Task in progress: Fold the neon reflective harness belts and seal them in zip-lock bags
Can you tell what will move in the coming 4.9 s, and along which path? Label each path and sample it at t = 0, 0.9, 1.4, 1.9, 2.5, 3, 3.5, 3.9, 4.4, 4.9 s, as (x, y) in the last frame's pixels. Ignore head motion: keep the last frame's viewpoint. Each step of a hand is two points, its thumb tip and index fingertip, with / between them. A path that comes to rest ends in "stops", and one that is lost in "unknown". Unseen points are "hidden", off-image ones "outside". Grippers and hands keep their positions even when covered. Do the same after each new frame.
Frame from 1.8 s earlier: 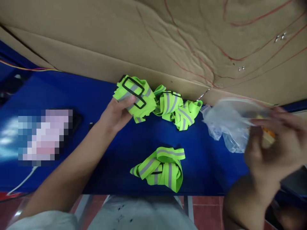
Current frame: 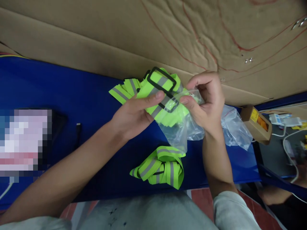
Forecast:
neon reflective harness belt: (163, 97) (160, 101) (135, 69) (141, 70) (180, 106) (185, 110) (172, 90) (186, 82) (163, 90) (153, 78)
clear zip-lock bag: (182, 125) (192, 66) (183, 52) (182, 79) (200, 79) (207, 79) (177, 69) (195, 49) (128, 29) hidden
left hand: (166, 89)/(174, 86) (171, 122)/(168, 83) (161, 97)/(145, 66) (161, 94)/(158, 81) (175, 124)/(187, 103) (172, 122)/(188, 115) (170, 109)/(183, 101) (183, 136)/(204, 130) (169, 87)/(172, 84) (150, 67)/(154, 67)
right hand: (181, 99)/(185, 88) (190, 95)/(190, 95) (160, 98)/(175, 96) (155, 103)/(155, 108) (199, 87)/(194, 88) (207, 87)/(199, 93) (184, 92)/(183, 84) (201, 81)/(196, 68) (176, 90)/(191, 72) (166, 99)/(174, 92)

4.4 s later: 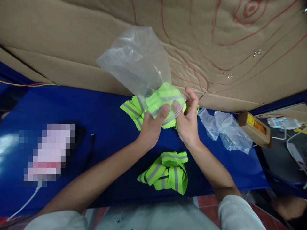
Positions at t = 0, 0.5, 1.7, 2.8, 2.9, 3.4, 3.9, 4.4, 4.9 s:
neon reflective harness belt: (164, 103) (157, 96) (163, 112) (168, 116) (168, 118) (163, 120) (169, 122) (171, 125) (175, 127)
clear zip-lock bag: (141, 72) (126, 55) (175, 110) (172, 108) (172, 108) (168, 110) (174, 114) (175, 117) (179, 121)
left hand: (168, 102)/(170, 99) (154, 91)/(157, 89) (175, 156)/(179, 139) (152, 84)/(156, 89) (149, 81)/(158, 88) (150, 83)/(154, 91) (158, 92)/(163, 97) (162, 99)/(168, 101) (173, 106)/(177, 109)
right hand: (174, 103)/(184, 89) (167, 110)/(172, 104) (194, 105)/(216, 74) (198, 109)/(197, 109) (197, 107)/(197, 110) (191, 107)/(192, 110) (190, 110)/(190, 111) (187, 114)/(188, 114) (187, 118)/(186, 117)

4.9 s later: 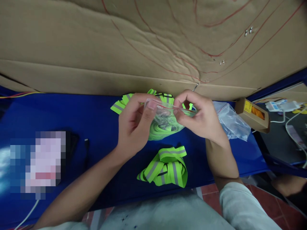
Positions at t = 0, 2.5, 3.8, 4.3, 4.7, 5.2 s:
neon reflective harness belt: (163, 125) (79, 88) (70, 100) stops
clear zip-lock bag: (165, 118) (68, 80) (62, 91) stops
neon reflective harness belt: (165, 167) (159, 178) (174, 156) (182, 136) (184, 139) (172, 147)
left hand: (156, 102)/(163, 105) (92, 91)/(80, 58) (166, 153)/(160, 127) (153, 145)/(165, 139) (153, 145)/(158, 138) (155, 153)/(167, 159)
right hand: (177, 112)/(176, 111) (170, 184)/(159, 164) (183, 139)/(179, 134) (209, 122)/(221, 109) (169, 149)/(167, 132) (175, 179)/(180, 158)

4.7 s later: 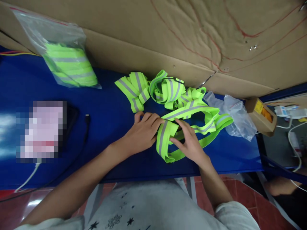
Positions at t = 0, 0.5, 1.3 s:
neon reflective harness belt: (189, 129) (180, 135) (183, 132)
left hand: (156, 131)/(162, 124) (160, 139)/(174, 146) (153, 130)/(163, 121)
right hand: (172, 137)/(173, 120) (180, 167)/(191, 147) (164, 149)/(163, 134)

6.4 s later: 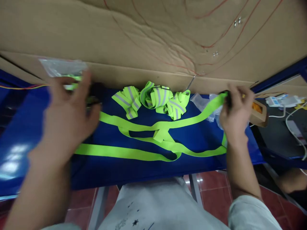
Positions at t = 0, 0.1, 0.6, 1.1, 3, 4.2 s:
neon reflective harness belt: (161, 135) (161, 134) (160, 128) (159, 127) (157, 119) (152, 120)
left hand: (110, 101)/(96, 72) (130, 100)/(126, 69) (168, 93)/(158, 68) (171, 96)/(158, 71) (159, 80)/(163, 93) (168, 101)/(167, 89)
right hand: (227, 103)/(231, 85) (205, 99)/(198, 78) (181, 84)/(172, 59) (180, 85)/(171, 60) (164, 88)/(168, 69) unknown

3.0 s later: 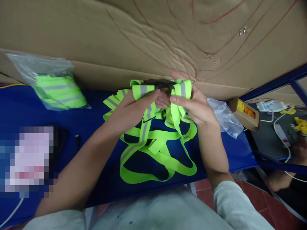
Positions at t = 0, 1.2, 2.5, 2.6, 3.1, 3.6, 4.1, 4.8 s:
neon reflective harness belt: (158, 131) (152, 130) (151, 136) (152, 136) (163, 132) (158, 132) (158, 131) (163, 122)
left hand: (164, 88)/(166, 102) (171, 110)/(168, 96) (176, 122)/(175, 114) (175, 123)/(174, 116) (184, 136)/(186, 129) (175, 137)/(176, 135) (177, 132)/(182, 129) (177, 134)/(182, 130)

